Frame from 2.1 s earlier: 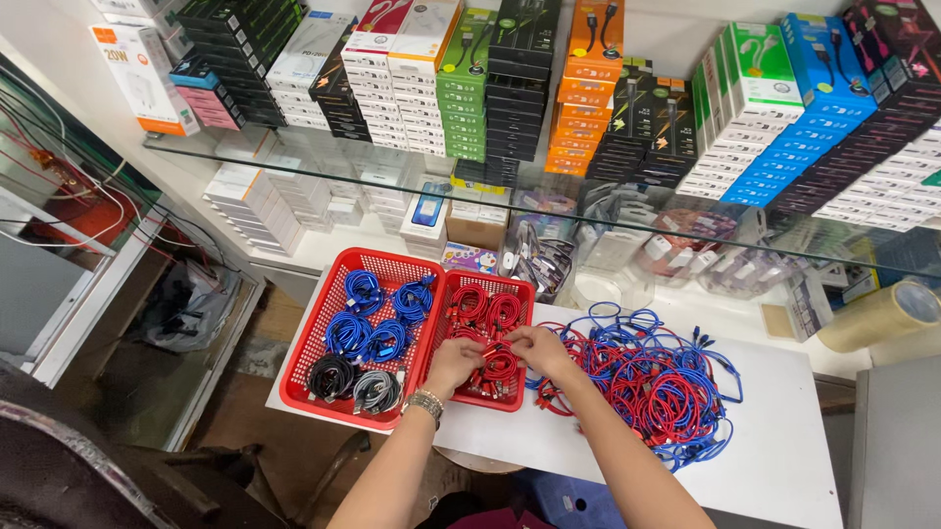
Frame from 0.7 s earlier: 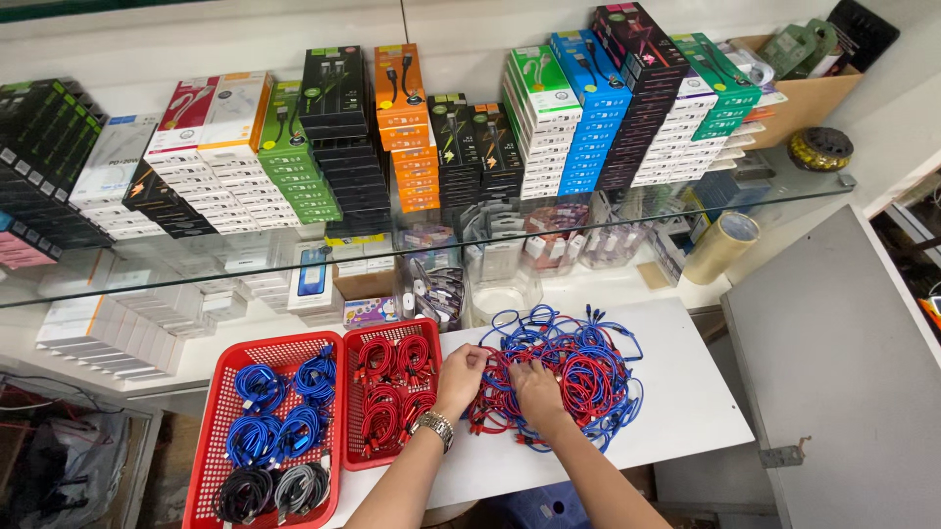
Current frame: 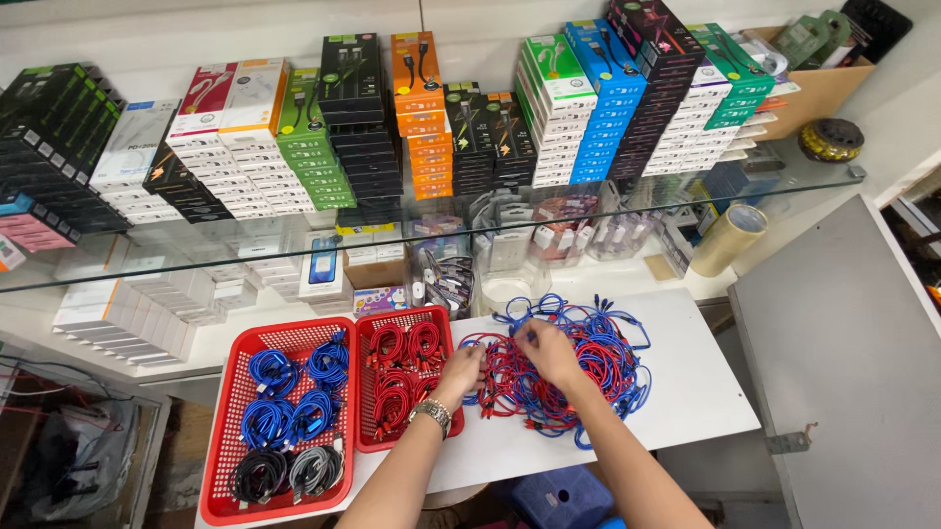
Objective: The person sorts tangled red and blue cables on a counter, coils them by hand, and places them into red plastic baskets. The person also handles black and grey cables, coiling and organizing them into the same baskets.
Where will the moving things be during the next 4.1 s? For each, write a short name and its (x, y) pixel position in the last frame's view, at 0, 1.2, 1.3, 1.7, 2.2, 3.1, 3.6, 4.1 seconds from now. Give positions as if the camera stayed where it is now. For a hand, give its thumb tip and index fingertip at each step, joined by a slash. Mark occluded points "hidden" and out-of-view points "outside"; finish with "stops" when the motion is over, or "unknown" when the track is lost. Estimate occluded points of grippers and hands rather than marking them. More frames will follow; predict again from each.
blue charging cable: (478, 350) (489, 272) (467, 268) (476, 274) (494, 273) (508, 298) (485, 303) (455, 295)
left hand: (484, 344)/(487, 358) (477, 270)/(514, 287) (456, 265)/(495, 282) (467, 277)/(499, 287) (504, 311)/(510, 329) (525, 351)/(531, 340) (516, 310)/(503, 307) (436, 291)/(444, 301)
right hand: (520, 342)/(522, 336) (529, 333)/(534, 319) (536, 327)/(551, 331) (521, 318)/(510, 329) (526, 318)/(521, 287) (531, 281)/(512, 296) (524, 312)/(521, 313) (551, 327)/(550, 335)

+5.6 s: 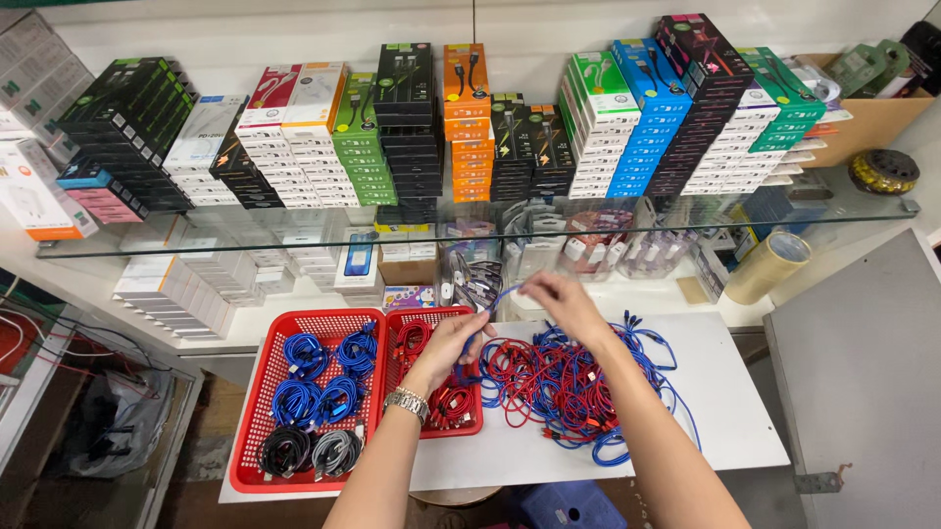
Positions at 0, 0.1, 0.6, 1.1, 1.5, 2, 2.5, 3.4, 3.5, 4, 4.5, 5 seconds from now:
blue charging cable: (490, 309) (499, 297) (456, 317) (496, 323) (469, 310) (498, 318) (485, 327) (496, 320) (499, 312) (501, 340) (498, 311) (510, 324)
left hand: (483, 316)/(491, 337) (481, 316)/(486, 341) (459, 275)/(474, 271) (493, 323)/(502, 344) (476, 283)/(487, 288) (491, 309)/(508, 321) (482, 315)/(487, 343) (488, 309)/(504, 335) (488, 302)/(506, 317) (504, 326)/(498, 347) (499, 283)/(513, 293) (507, 315)/(509, 335)
right hand: (528, 286)/(524, 287) (559, 264)/(558, 264) (470, 375)/(464, 387) (541, 297)/(537, 302) (482, 361)/(473, 380) (533, 307)/(524, 311) (526, 310)/(517, 322) (549, 298)/(538, 305) (543, 312)/(531, 315) (523, 337)/(518, 348) (501, 348)/(490, 351) (522, 321)/(519, 319)

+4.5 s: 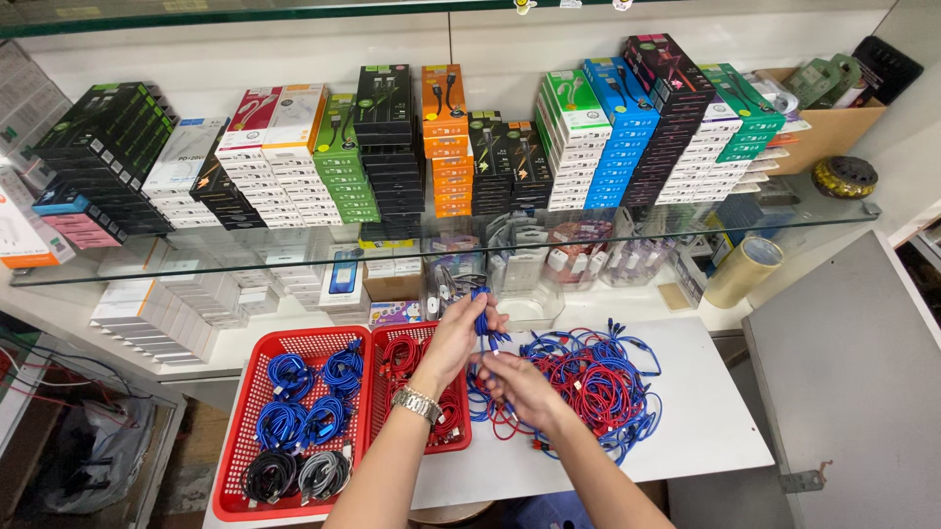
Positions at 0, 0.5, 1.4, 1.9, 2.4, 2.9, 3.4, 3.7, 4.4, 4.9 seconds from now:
blue charging cable: (482, 323) (495, 335) (496, 341) (491, 338) (498, 350) (429, 351) (333, 392) (292, 404) (296, 395) (287, 416)
left hand: (482, 295)/(496, 304) (492, 327)/(494, 346) (488, 350)/(479, 343) (487, 338)/(475, 328) (492, 350)/(488, 349) (410, 362)/(405, 347) (309, 406)/(299, 397) (258, 418)/(251, 417) (284, 401)/(270, 389) (418, 352)/(412, 345)
right hand: (487, 360)/(476, 363) (506, 332)/(503, 330) (519, 349)/(518, 336) (495, 345)/(504, 331) (506, 338)/(497, 336) (449, 339)/(442, 335) (344, 370)/(338, 367) (302, 386)/(294, 375) (294, 384)/(291, 374) (429, 347)/(425, 340)

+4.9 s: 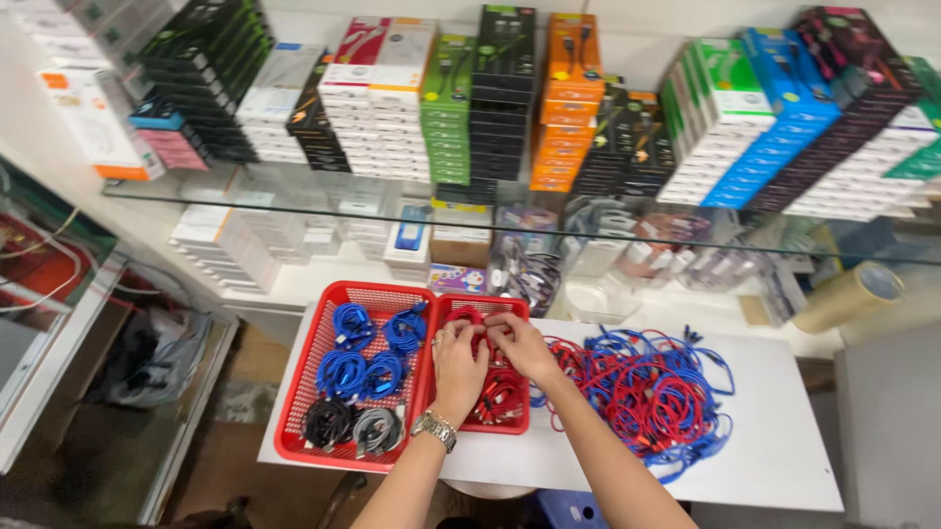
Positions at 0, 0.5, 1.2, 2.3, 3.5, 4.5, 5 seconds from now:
blue charging cable: hidden hidden hidden (690, 366) (610, 360) (605, 365) (577, 351)
left hand: (484, 341)/(479, 331) (617, 372)/(616, 362) (637, 389)/(626, 364) (696, 390)/(696, 379) (583, 336)/(589, 336) (555, 346)/(549, 345) (570, 313)/(596, 340)
right hand: (492, 333)/(488, 324) (646, 410)/(673, 403) (683, 382)/(701, 370) (714, 370)/(705, 354) (613, 379)/(624, 361) (662, 383)/(644, 376) (594, 400)/(578, 379)

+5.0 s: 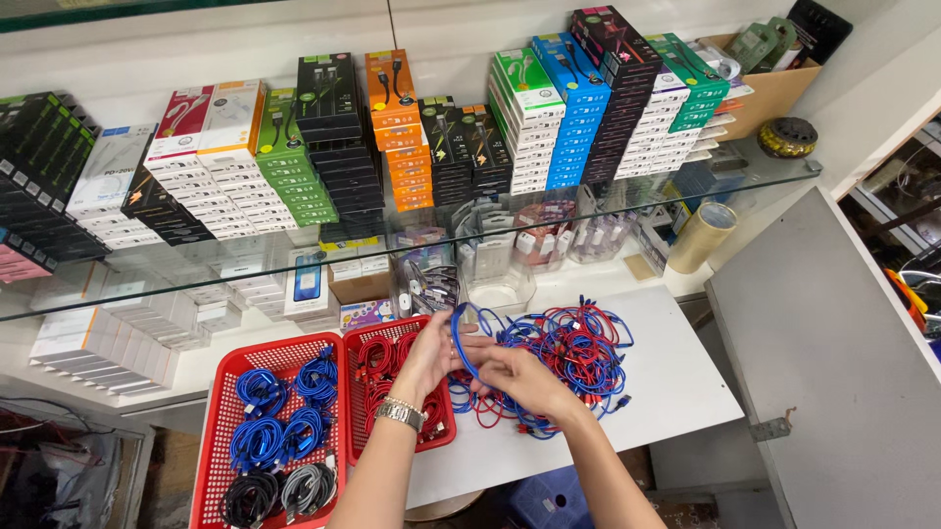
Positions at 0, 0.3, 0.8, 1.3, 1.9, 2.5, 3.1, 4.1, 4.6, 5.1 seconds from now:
blue charging cable: (462, 338) (466, 329) (467, 347) (430, 295) (443, 319) (401, 318) (472, 330) (458, 342) (465, 315) (456, 293)
left hand: (448, 306)/(481, 324) (457, 322)/(472, 337) (467, 325)/(474, 339) (397, 306)/(419, 304) (494, 336)/(491, 342) (432, 297)/(435, 301) (503, 327)/(515, 330) (482, 340)/(483, 346) (468, 313)/(472, 335) (422, 312)/(435, 328)
right hand: (481, 376)/(466, 362) (508, 336)/(505, 326) (482, 366)/(478, 381) (538, 290)/(531, 292) (489, 307)/(477, 310) (502, 375)/(506, 386) (498, 297)/(491, 290) (543, 310)/(529, 312) (515, 323)/(516, 282) (526, 262)/(523, 263)

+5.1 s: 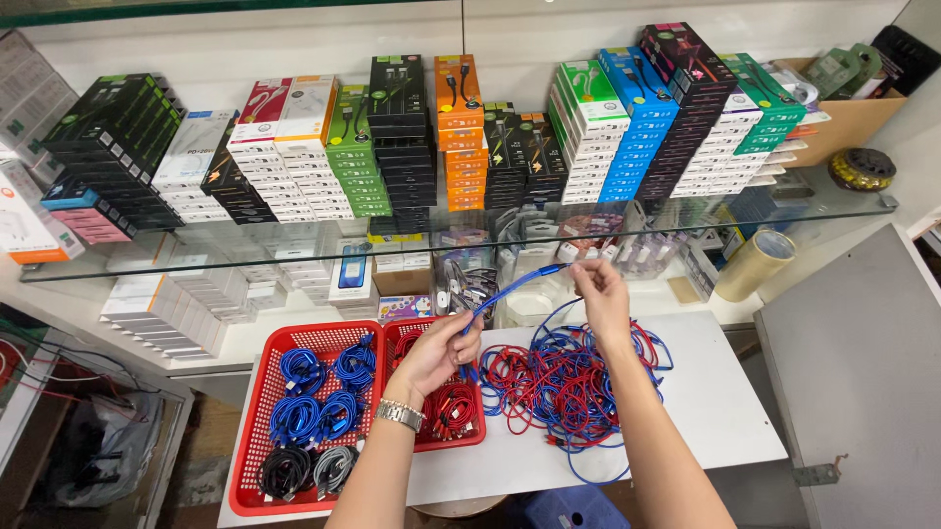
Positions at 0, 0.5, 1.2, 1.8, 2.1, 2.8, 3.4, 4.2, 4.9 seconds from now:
blue charging cable: (500, 295) (436, 317) (461, 313) (483, 307) (436, 288) (506, 322) (478, 324) (475, 321) (430, 307)
left hand: (467, 311)/(479, 328) (434, 273)/(445, 278) (456, 287)/(475, 289) (464, 298)/(474, 307) (431, 265)/(444, 260) (495, 329)/(490, 352) (465, 331)/(457, 350) (454, 293)/(457, 313) (455, 317)/(439, 317)
right hand: (572, 271)/(568, 272) (472, 355)/(466, 370) (481, 365)/(470, 379) (527, 319)/(521, 330) (507, 359)/(498, 370) (584, 284)/(562, 291) (567, 304)/(553, 309) (519, 322)/(504, 327) (545, 298)/(533, 311)

